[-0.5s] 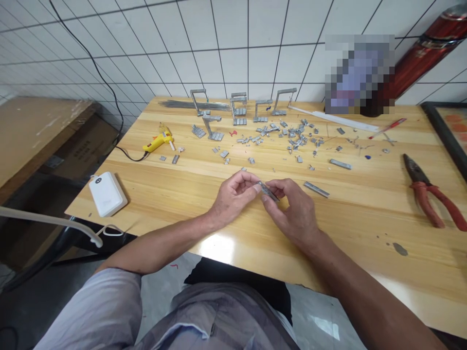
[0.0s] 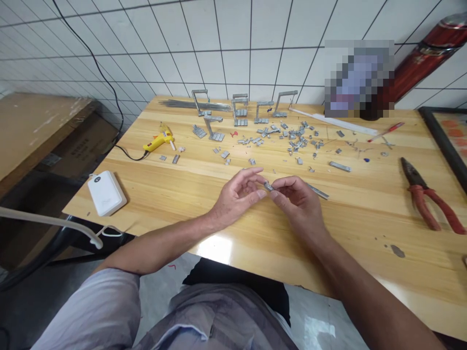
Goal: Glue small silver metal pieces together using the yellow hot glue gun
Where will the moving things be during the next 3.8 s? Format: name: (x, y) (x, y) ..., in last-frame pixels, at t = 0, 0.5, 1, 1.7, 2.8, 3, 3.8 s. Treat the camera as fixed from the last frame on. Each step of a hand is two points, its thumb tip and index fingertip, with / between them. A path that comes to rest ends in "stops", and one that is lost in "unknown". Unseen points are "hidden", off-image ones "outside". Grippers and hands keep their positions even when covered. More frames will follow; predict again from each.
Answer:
silver metal staple strip: (269, 187) (274, 195) (275, 193) (273, 199) (278, 195) (275, 192) (270, 186)
left hand: (267, 194)/(264, 173) (263, 187)/(258, 194) (260, 182)/(261, 186) (267, 187)/(259, 193) (268, 199)/(268, 189) (267, 194)/(265, 187) (258, 179)/(250, 190)
right hand: (271, 191)/(273, 189) (269, 194)/(265, 191) (271, 194)/(268, 191) (269, 198)/(266, 197) (271, 194)/(269, 190) (271, 195)/(268, 189) (273, 188)/(272, 185)

